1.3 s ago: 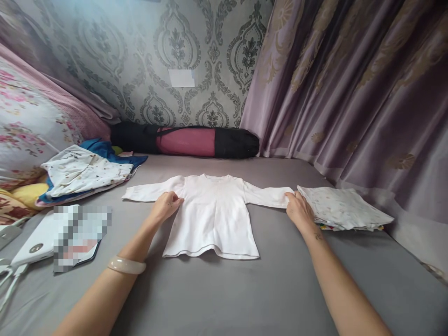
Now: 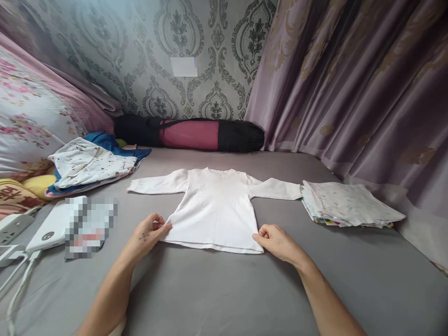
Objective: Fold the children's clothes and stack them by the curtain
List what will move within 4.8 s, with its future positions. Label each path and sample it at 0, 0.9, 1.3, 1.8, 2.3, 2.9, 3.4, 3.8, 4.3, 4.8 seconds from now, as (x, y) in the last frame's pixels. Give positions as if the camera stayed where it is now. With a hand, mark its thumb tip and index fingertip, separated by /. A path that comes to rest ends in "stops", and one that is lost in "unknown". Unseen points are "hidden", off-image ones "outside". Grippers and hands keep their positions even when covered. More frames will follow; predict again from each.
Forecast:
left hand: (174, 222)/(165, 227) (240, 205)/(244, 204) (250, 214)/(248, 203) (252, 214)/(246, 200) (244, 204)/(240, 199) (246, 204)/(238, 192) (238, 203)/(237, 194) (244, 205)/(243, 197) (245, 206)/(244, 196) (248, 203)/(245, 196)
right hand: (254, 235)/(262, 243) (257, 200)/(252, 196) (258, 196)/(252, 197) (237, 183)/(232, 185) (237, 171)/(233, 171) (238, 172)/(233, 170) (244, 190)/(236, 187) (257, 190)/(251, 189) (282, 197)/(280, 193) (289, 198)/(293, 194)

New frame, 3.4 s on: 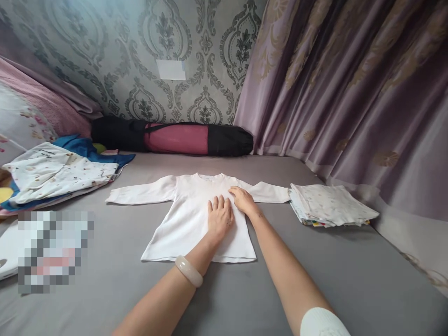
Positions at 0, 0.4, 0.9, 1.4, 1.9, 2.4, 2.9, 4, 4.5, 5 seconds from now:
left hand: (229, 209)/(227, 200) (235, 211)/(234, 202) (236, 212)/(235, 201) (238, 209)/(235, 202) (241, 197)/(242, 191) (240, 192)/(240, 190) (244, 194)/(239, 185) (194, 189)/(192, 188) (194, 183)/(194, 182) (194, 180)/(193, 176)
right hand: (235, 195)/(226, 192) (248, 195)/(242, 194) (272, 201)/(270, 196) (278, 202)/(282, 197) (278, 193)/(279, 192) (280, 191)/(282, 189) (280, 189)/(281, 186) (248, 168)/(248, 165) (216, 175)/(215, 175) (198, 188)/(198, 184)

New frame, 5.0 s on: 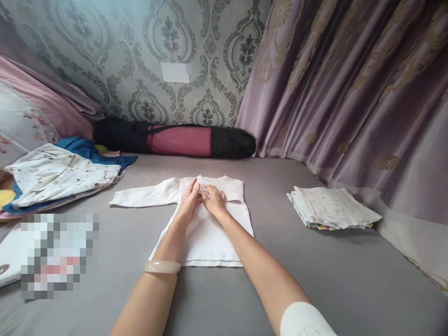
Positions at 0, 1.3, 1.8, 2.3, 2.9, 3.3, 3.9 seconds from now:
right hand: (203, 190)/(202, 186) (230, 191)/(236, 183) unknown

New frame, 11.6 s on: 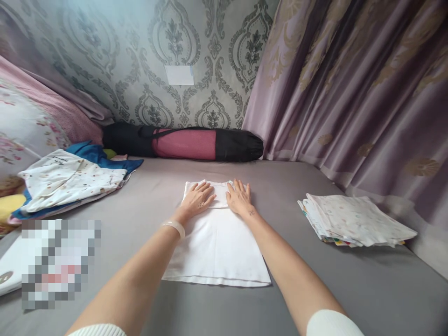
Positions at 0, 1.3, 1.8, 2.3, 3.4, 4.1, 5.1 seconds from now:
left hand: (214, 196)/(214, 188) (213, 197)/(214, 190) (206, 198)/(206, 192) (195, 204)/(191, 201) (180, 212)/(182, 210) (181, 208)/(179, 210) (167, 265)/(169, 236)
right hand: (227, 193)/(227, 184) (223, 197)/(222, 187) (228, 200)/(228, 192) (253, 206)/(248, 204) (255, 215)/(252, 215) (253, 215)/(251, 210) (261, 271)/(251, 259)

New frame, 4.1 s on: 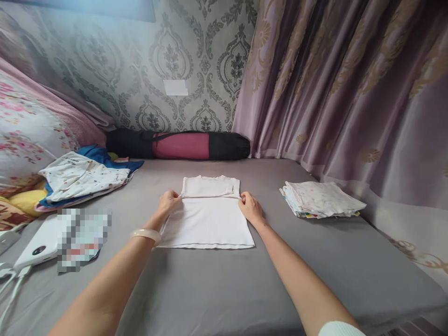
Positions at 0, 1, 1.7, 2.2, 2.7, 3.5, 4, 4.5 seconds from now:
white long-sleeved child's shirt: (209, 211) (208, 211) (209, 208) (210, 219) (210, 212) (212, 203) stops
left hand: (181, 197)/(179, 200) (173, 234)/(172, 218) (163, 230)/(168, 224) (157, 246)/(165, 247) (169, 220)/(162, 228) (182, 190)/(182, 194) stops
right hand: (242, 200)/(240, 197) (247, 236)/(240, 230) (252, 228)/(245, 225) (264, 242)/(254, 242) (258, 223)/(255, 226) (244, 193)/(244, 194) (242, 190)/(243, 192) (242, 190)/(244, 191)

